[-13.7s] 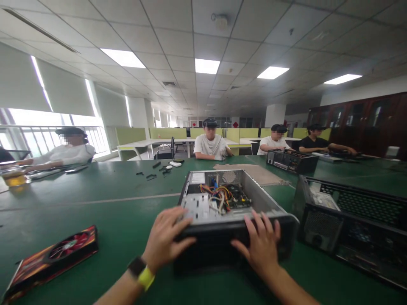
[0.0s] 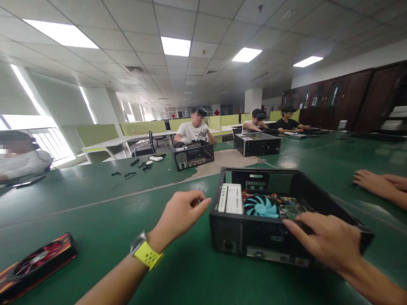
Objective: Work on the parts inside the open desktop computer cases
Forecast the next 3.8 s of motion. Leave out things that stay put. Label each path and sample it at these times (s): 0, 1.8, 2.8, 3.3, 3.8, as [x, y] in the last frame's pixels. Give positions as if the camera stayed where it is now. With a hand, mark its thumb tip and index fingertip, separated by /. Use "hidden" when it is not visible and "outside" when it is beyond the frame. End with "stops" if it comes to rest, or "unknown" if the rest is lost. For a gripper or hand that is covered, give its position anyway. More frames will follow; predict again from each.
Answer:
black computer case with green motherboard: [277, 216] [246, 252] stops
left hand: [211, 200]/[205, 209] [221, 218]/[222, 214] unknown
right hand: [290, 219]/[298, 224] [242, 211]/[238, 210] [240, 211]/[239, 211] [245, 221]/[244, 217] [242, 219]/[238, 216]

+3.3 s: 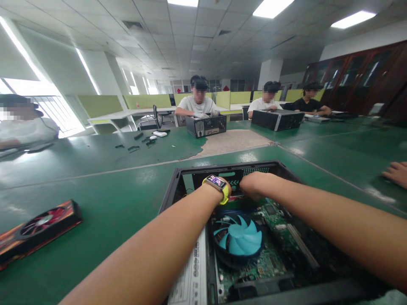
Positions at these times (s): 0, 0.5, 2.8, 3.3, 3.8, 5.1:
right hand: [254, 207]/[253, 202] [251, 205]/[246, 200] [256, 209]/[250, 202] [256, 207]/[250, 205] [253, 208]/[249, 205] [246, 213]/[241, 205]

